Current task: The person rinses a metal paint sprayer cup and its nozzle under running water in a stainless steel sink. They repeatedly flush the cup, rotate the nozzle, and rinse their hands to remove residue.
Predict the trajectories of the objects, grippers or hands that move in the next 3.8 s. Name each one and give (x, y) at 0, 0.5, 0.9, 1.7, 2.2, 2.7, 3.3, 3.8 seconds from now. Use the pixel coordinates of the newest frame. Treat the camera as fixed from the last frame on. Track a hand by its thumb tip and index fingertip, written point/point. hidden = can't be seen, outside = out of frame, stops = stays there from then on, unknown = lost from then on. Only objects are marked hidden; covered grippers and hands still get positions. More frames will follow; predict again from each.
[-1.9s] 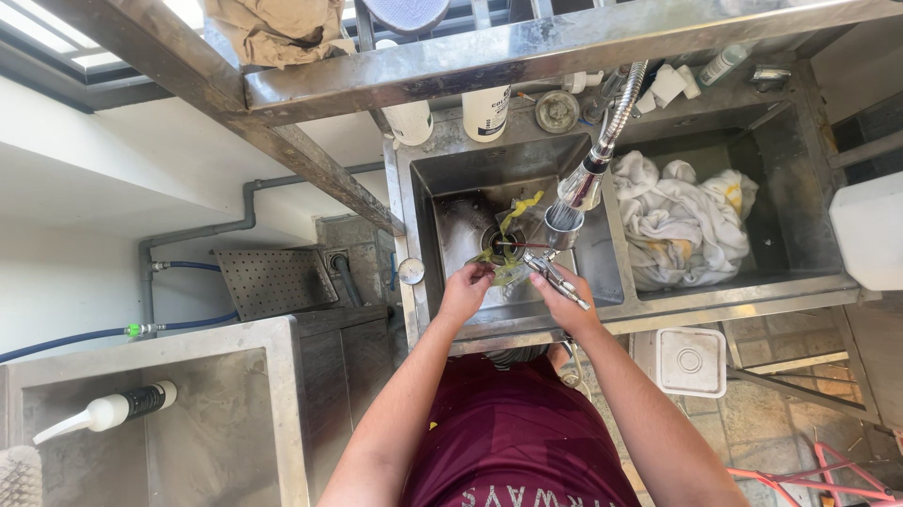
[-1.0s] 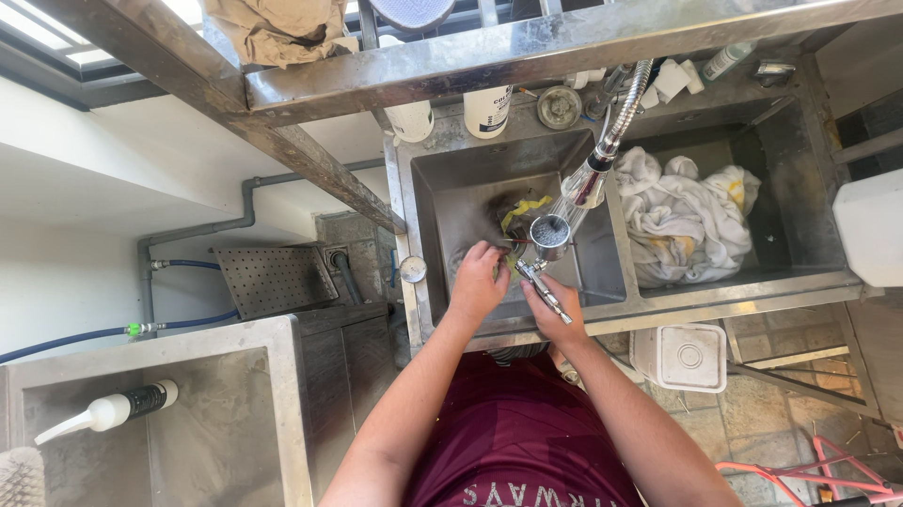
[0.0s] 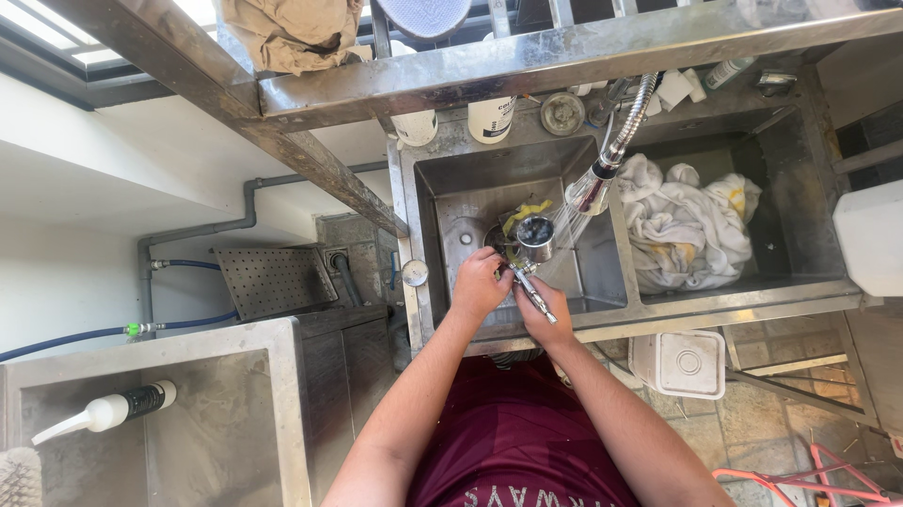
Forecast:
chrome paint spray gun with metal cup: (528, 265) (526, 264) (524, 264) (568, 261) (596, 267) (587, 268) (578, 266) (564, 254)
left hand: (507, 270)/(504, 265) (506, 270)/(504, 264) (506, 269)/(503, 265) (501, 267)/(503, 257) (565, 223)/(572, 234) (559, 216)/(560, 215) (559, 209)/(571, 227) (510, 259)/(509, 256)
right hand: (517, 288)/(515, 284) (516, 286)/(514, 282) (513, 287)/(512, 283) (571, 299)/(571, 295) (592, 305)/(593, 294) (583, 309)/(586, 288) (563, 299)/(569, 284) (547, 275)/(546, 276)

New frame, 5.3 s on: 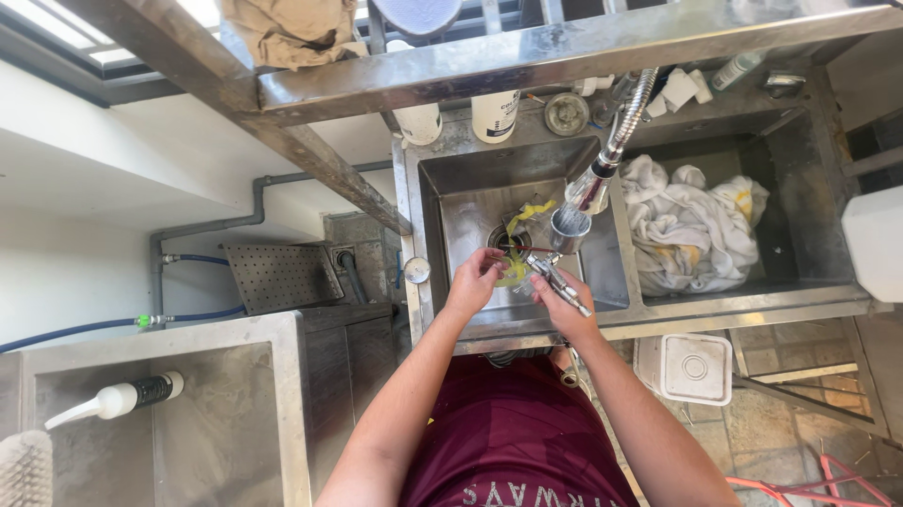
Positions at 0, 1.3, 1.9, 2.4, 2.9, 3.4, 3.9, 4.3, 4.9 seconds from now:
chrome paint spray gun with metal cup: (553, 259) (519, 265) (520, 264) (518, 262) (516, 262) (526, 254) (569, 267) (560, 275) (570, 280)
left hand: (497, 263)/(500, 253) (500, 272)/(496, 266) (500, 271)/(495, 267) (499, 271)/(495, 266) (495, 272)/(494, 266) (479, 284)/(481, 273) (475, 289)/(476, 278) (527, 273)/(521, 247) (593, 265)/(561, 258)
right hand: (535, 279)/(533, 278) (508, 285)/(511, 286) (508, 283)/(511, 283) (507, 283)/(510, 283) (506, 283)/(507, 279) (526, 294)/(528, 291) (571, 305)/(572, 294) (552, 297)/(552, 289) (554, 301)/(555, 290)

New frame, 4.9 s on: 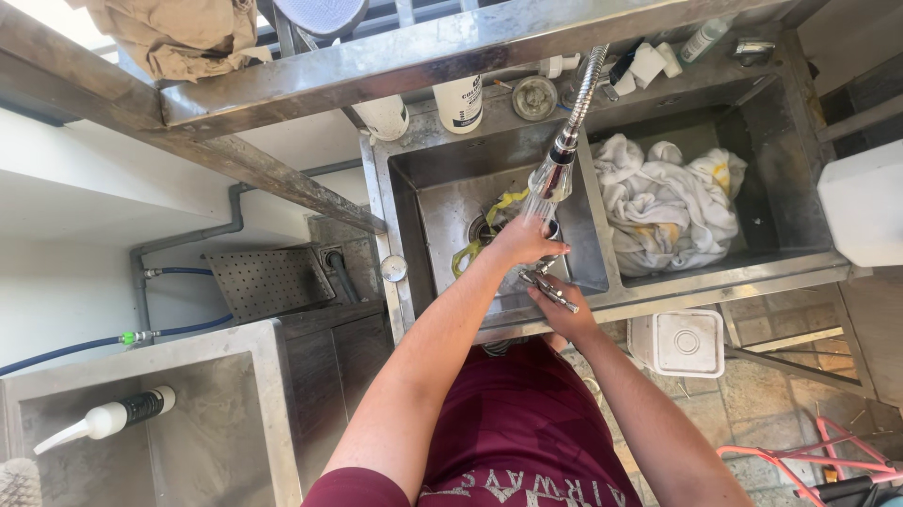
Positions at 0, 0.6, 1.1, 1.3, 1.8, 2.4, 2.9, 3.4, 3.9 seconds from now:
chrome paint spray gun with metal cup: (546, 268) (549, 266) (546, 267) (544, 268) (544, 268) (540, 270) (538, 268) (506, 264) (500, 256)
left hand: (567, 251)/(536, 246) (560, 226)/(557, 210) (554, 228)/(568, 220) (560, 233)/(551, 228) (555, 224)/(557, 229) (524, 216)/(540, 219) (531, 215)/(547, 219) (456, 243)/(469, 244) (471, 255)/(471, 244)
right hand: (530, 291)/(531, 279) (535, 291)/(539, 288) (532, 293)/(537, 288) (531, 292)/(536, 289) (531, 295)/(536, 292) (530, 297)/(534, 296) (527, 296)/(532, 292) (496, 291)/(499, 289) (488, 282)/(492, 278)

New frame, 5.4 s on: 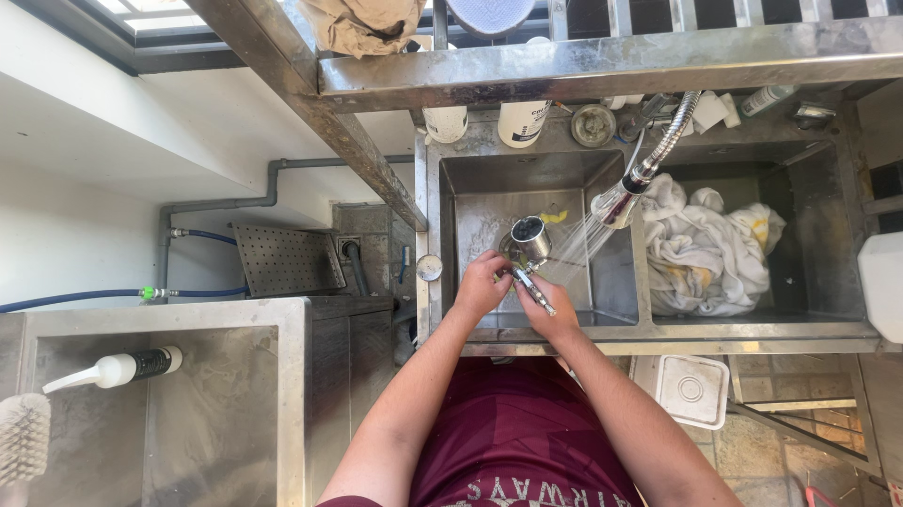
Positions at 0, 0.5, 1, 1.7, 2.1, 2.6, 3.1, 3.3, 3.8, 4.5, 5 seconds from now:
chrome paint spray gun with metal cup: (529, 263) (530, 264) (529, 263) (520, 262) (535, 261) (568, 267) (575, 260) (569, 253) (576, 245) (592, 280) (600, 283)
left hand: (506, 275)/(510, 268) (507, 276)/(510, 267) (507, 277)/(510, 268) (499, 282)/(499, 266) (495, 283)/(483, 256) (497, 277)/(491, 262) (496, 281)/(493, 270) (497, 282)/(496, 275) (500, 286)/(500, 279) (595, 254)/(596, 244) (595, 253)/(601, 242)
right hand: (518, 285)/(518, 284) (518, 285)/(517, 283) (518, 285)/(518, 282) (511, 290)/(515, 286) (543, 300)/(542, 295) (577, 306)/(577, 300) (553, 278)/(560, 274) (555, 253)/(555, 280) (558, 259)/(561, 278) (586, 303)/(583, 313) (594, 305)/(593, 312)

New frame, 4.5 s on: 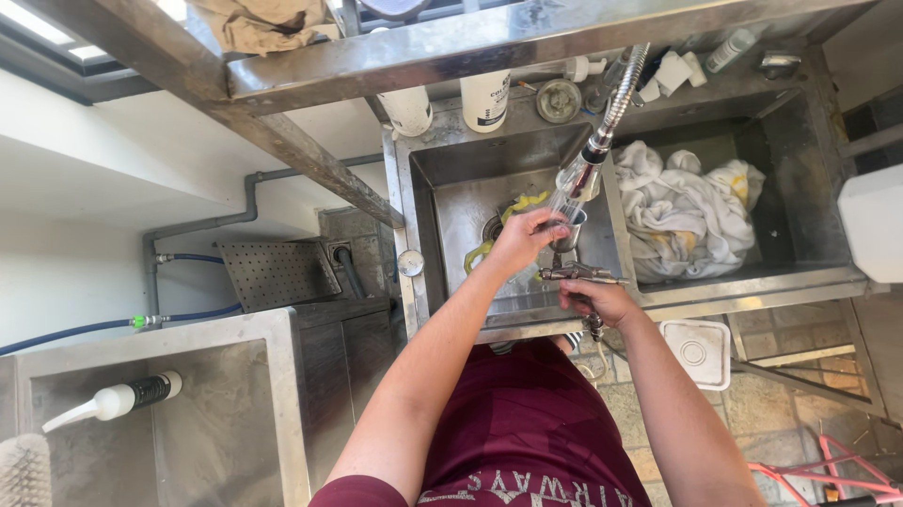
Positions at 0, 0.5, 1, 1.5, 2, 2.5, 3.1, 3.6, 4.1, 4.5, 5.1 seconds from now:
chrome paint spray gun with metal cup: (569, 261) (577, 263) (578, 271) (580, 266) (574, 266) (564, 263) (549, 256) (552, 248) (559, 257) (567, 252) (553, 252)
left hand: (568, 235)/(568, 225) (567, 233)/(573, 222) (567, 240)/(571, 235) (565, 224)/(573, 216) (557, 226)/(559, 221) (510, 222)/(513, 226) (487, 248)/(490, 238) (464, 261)/(467, 248) (475, 266)/(477, 255) (488, 264)/(489, 254) (488, 263)/(489, 252)
right hand: (566, 284)/(565, 294) (574, 285)/(574, 292) (574, 295)/(575, 303) (578, 289)/(579, 299) (561, 289)/(564, 290) (551, 285)/(553, 286) (539, 282)/(546, 281) (553, 283)/(560, 269) (545, 283)/(552, 285) (553, 277)/(556, 283) (540, 276)/(545, 285)

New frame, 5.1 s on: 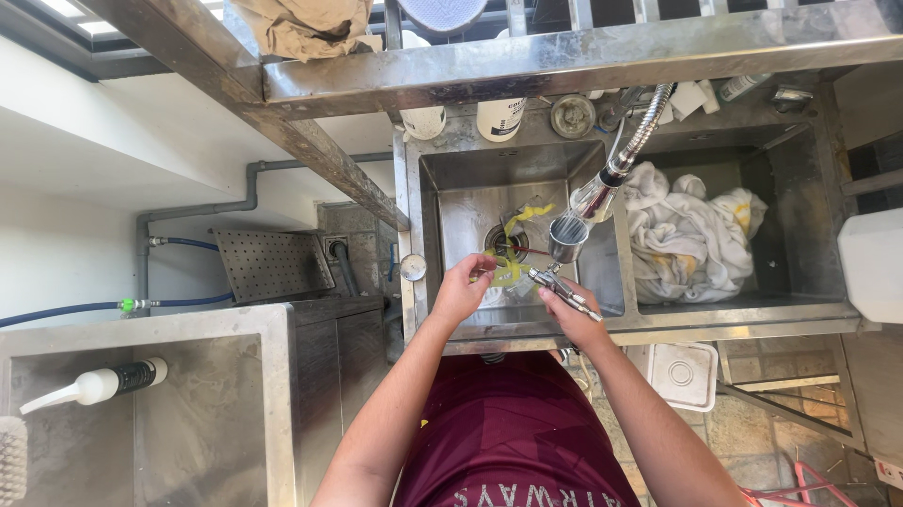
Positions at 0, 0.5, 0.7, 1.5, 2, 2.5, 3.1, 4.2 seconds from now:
chrome paint spray gun with metal cup: (556, 268) (542, 277) (535, 278) (528, 276) stops
left hand: (490, 274)/(492, 262) (496, 279)/(498, 259) (504, 287)/(504, 271) stops
right hand: (541, 291)/(545, 300) (523, 298)/(526, 303) (520, 298)/(523, 300) (516, 297)/(516, 296) stops

